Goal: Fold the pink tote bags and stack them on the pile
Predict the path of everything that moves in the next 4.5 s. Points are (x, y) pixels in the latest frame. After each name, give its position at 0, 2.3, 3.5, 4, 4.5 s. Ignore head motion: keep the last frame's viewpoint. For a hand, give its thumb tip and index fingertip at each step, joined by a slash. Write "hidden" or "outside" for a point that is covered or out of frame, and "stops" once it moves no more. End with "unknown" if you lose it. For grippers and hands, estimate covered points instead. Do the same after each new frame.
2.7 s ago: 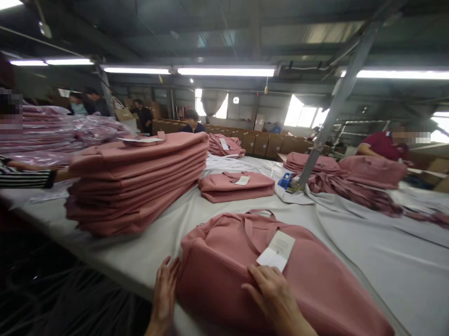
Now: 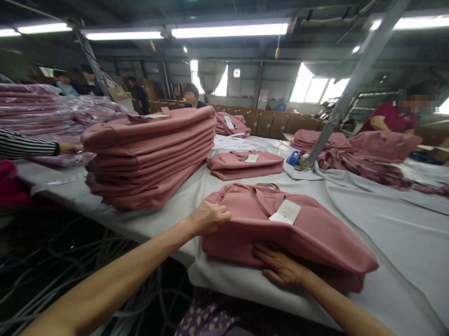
pink tote bag with hang tags: (282, 235) (279, 224) (261, 220) (261, 221) (251, 224)
left hand: (219, 214)/(223, 217) (240, 265)/(245, 232) (249, 249)/(260, 234) (280, 249)/(289, 239) (269, 256)/(281, 245)
right hand: (266, 271)/(254, 249) (230, 256)/(225, 233) (314, 255)/(310, 244) (298, 260)/(292, 255) (322, 243)/(317, 246)

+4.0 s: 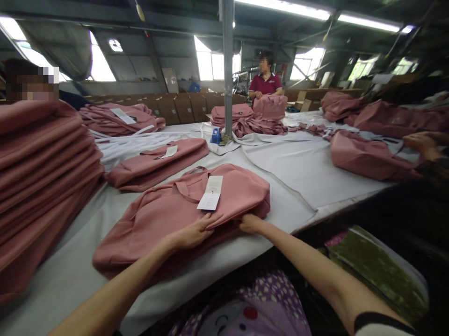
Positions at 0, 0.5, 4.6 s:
pink tote bag with hang tags: (191, 217) (183, 226) (178, 234)
left hand: (213, 231)/(220, 216) (212, 241)/(219, 223) (177, 258)/(181, 238)
right hand: (234, 227)/(230, 226) (245, 202)/(245, 206) (257, 210)/(268, 203)

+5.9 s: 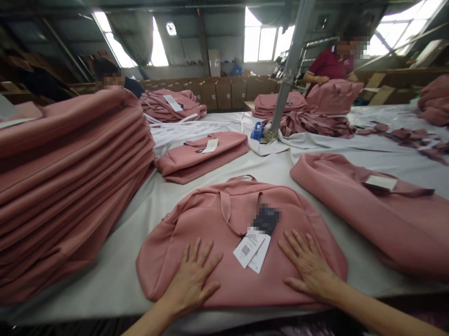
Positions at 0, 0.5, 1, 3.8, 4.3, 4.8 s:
pink tote bag with hang tags: (240, 245) (241, 244) (241, 236) (243, 191) (256, 217) (248, 215)
right hand: (288, 280)/(279, 244) (289, 276)/(281, 247) (247, 237)/(238, 222) unknown

